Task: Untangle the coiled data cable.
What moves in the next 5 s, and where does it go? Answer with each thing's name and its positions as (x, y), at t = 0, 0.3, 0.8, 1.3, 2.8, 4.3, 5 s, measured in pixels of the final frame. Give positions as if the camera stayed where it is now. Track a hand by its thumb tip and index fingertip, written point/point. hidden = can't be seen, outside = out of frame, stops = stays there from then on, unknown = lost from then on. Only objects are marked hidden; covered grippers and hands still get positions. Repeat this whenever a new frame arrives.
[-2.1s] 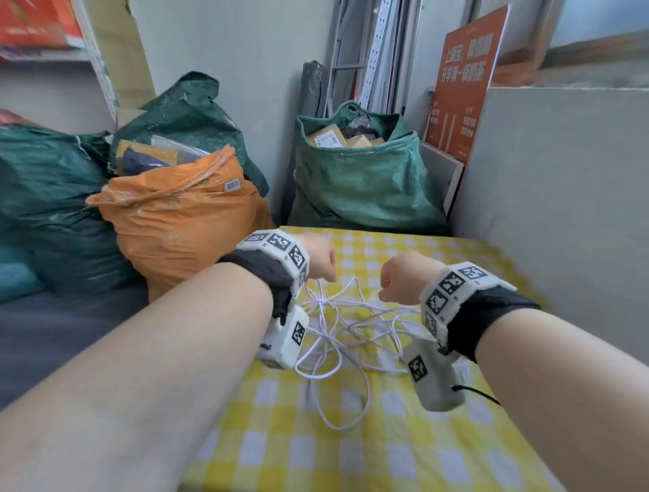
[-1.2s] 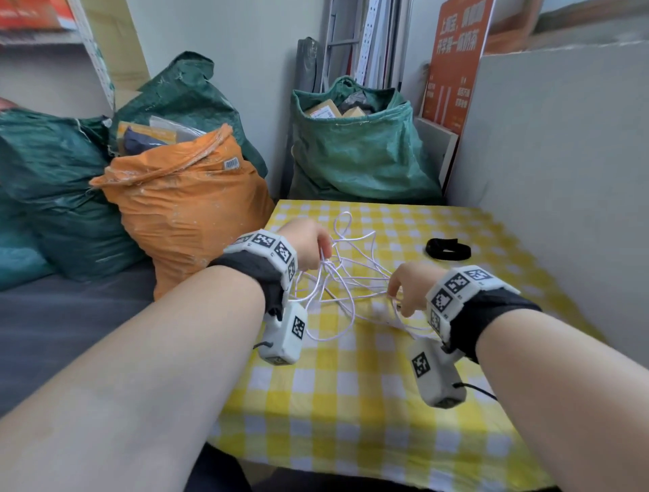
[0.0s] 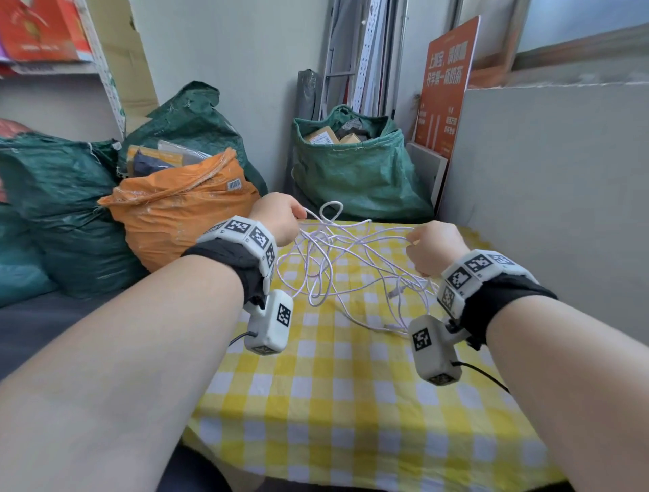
tangled white data cable: (343, 259) (339, 283) (372, 300) (391, 304) (361, 297) (359, 284) (357, 299)
left hand: (290, 221)/(306, 220) (305, 250)/(303, 244) (367, 281)/(377, 275) (390, 309)/(386, 303) (340, 287)/(341, 283) (334, 234)/(345, 244) (352, 294)/(343, 291)
right hand: (419, 245)/(409, 250) (409, 260)/(393, 261) (410, 308)/(401, 296) (406, 296)/(407, 292) (384, 261)/(387, 268) (378, 282)/(377, 276) (359, 276)/(362, 287)

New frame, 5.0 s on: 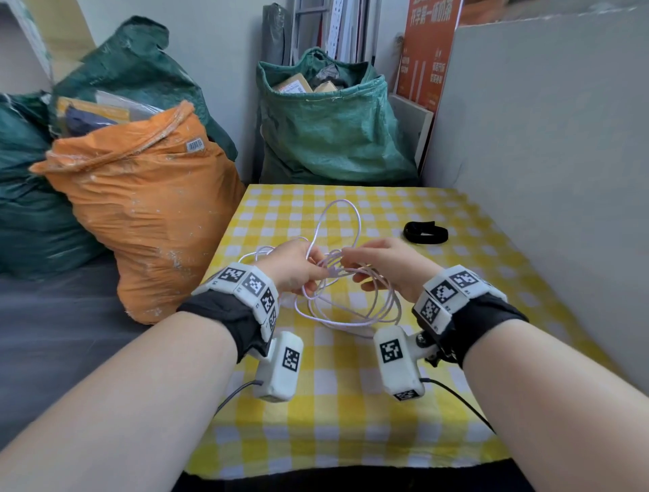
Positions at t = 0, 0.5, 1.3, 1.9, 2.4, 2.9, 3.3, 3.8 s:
tangled white data cable: (340, 279) (327, 254) (335, 286) (320, 227) (356, 256) (305, 246) (318, 254) (306, 259)
left hand: (333, 273)/(323, 270) (292, 215)/(289, 221) (396, 255)/(400, 264) (311, 214)/(309, 226) (372, 232)/(372, 245) (326, 186)/(332, 196) (371, 192)/(373, 204) (317, 213)/(312, 226)
right hand: (341, 253)/(345, 265) (374, 247)/(374, 257) (410, 236)/(419, 227) (490, 250)/(487, 246) (376, 217)/(377, 228) (453, 212)/(441, 222) (375, 189)/(374, 196) (437, 222)/(426, 230)

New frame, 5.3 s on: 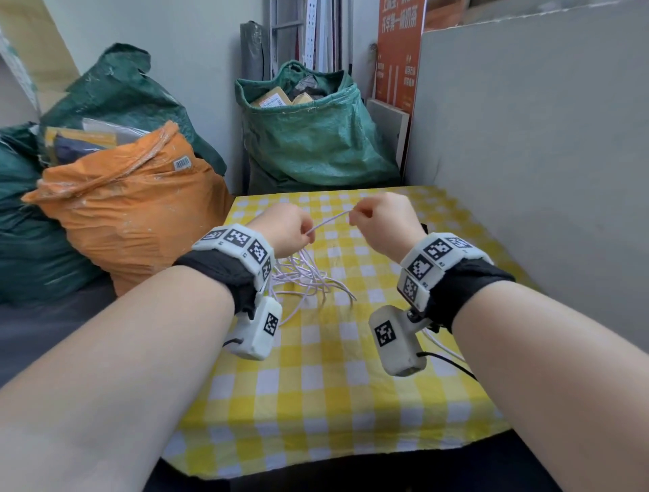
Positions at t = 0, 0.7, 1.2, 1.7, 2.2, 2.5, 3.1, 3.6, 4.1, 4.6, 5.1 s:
tangled white data cable: (304, 274) (310, 287) (307, 279) (306, 275) (288, 252) (294, 265) (309, 271) (311, 280) (305, 282) (300, 285) (304, 280)
left hand: (306, 233)/(313, 240) (315, 267)/(323, 257) (298, 252)/(296, 258) (297, 242)/(308, 241) (221, 235)/(225, 242) (238, 242)/(256, 242) (299, 233)/(300, 216) (285, 268)/(298, 258) (284, 265)/(297, 257) (285, 254)/(287, 230) (276, 264)/(279, 259)
right hand: (357, 209)/(355, 223) (394, 237)/(378, 217) (369, 263)/(342, 262) (340, 246)/(338, 253) (387, 225)/(381, 228) (391, 239)/(391, 245) (344, 248)/(341, 256) (347, 246)/(338, 253) (333, 255)/(323, 262) (327, 259)/(313, 268) (340, 229)/(336, 234)

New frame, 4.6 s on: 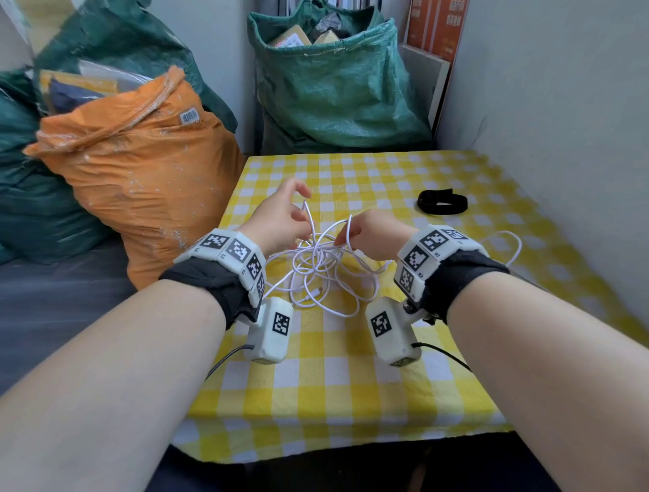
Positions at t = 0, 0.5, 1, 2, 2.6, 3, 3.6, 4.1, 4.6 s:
tangled white data cable: (322, 264) (327, 258) (317, 247) (329, 261) (327, 256) (337, 260) (342, 259) (331, 260) (337, 263)
left hand: (307, 228)/(310, 200) (295, 239)/(299, 233) (274, 181)/(280, 183) (312, 185)/(306, 190) (265, 186)/(261, 188) (316, 189)/(311, 204) (339, 205)/(342, 215) (256, 200)/(260, 191) (336, 215)/(340, 223)
right hand: (355, 236)/(338, 245) (372, 201)/(366, 206) (343, 211)/(338, 219) (356, 222)/(350, 232) (370, 230)/(371, 247) (359, 222)/(358, 237) (348, 215)/(352, 232) (365, 231)/(366, 241) (337, 225)/(335, 234)

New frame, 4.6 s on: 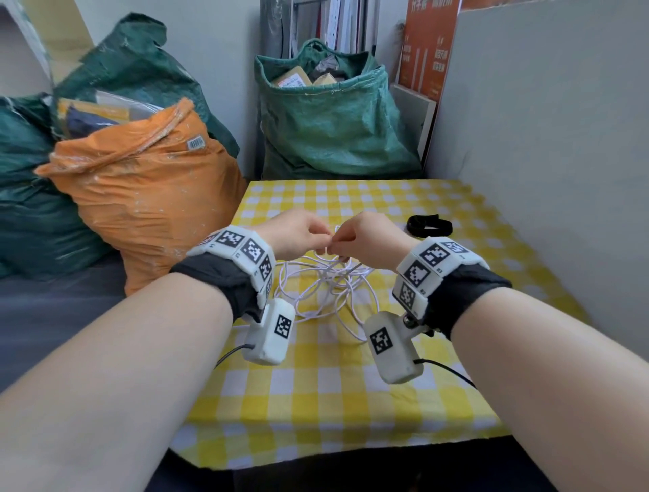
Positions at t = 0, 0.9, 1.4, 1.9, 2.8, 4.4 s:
tangled white data cable: (331, 279) (338, 272) (343, 270) (346, 268) (356, 248) (344, 245)
left hand: (331, 235)/(335, 243) (327, 224)/(330, 210) (332, 203)/(331, 216) (260, 193)/(271, 193) (358, 236)/(358, 235) (292, 228)/(286, 220)
right hand: (331, 244)/(330, 252) (363, 244)/(362, 253) (360, 235)/(368, 256) (367, 227)/(387, 241) (351, 180)/(341, 179) (429, 190)/(413, 211)

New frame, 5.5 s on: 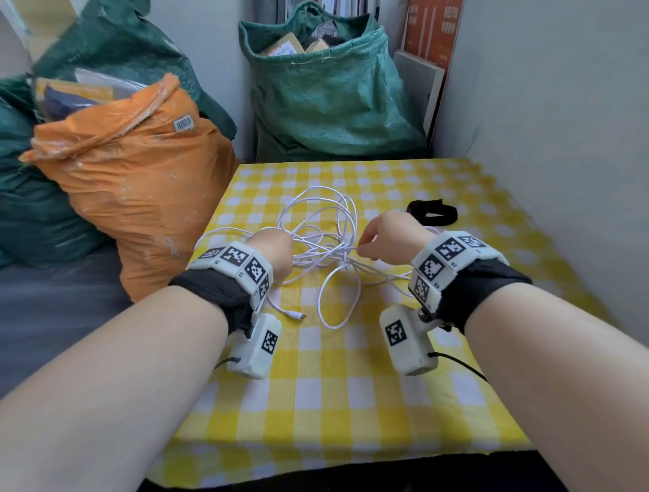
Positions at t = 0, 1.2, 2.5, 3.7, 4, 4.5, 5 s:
tangled white data cable: (327, 252) (332, 237) (317, 247) (326, 242) (345, 238) (326, 237) (319, 220)
left hand: (277, 266)/(280, 268) (256, 249)/(269, 243) (225, 237)/(227, 237) (283, 206)/(290, 200) (316, 213)/(333, 218) (260, 187)/(260, 206) (242, 193)/(245, 204)
right hand: (359, 248)/(361, 249) (401, 215)/(398, 227) (358, 285)/(348, 252) (368, 215)/(367, 216) (384, 183)/(385, 182) (401, 154)/(407, 169) (405, 118)/(425, 119)

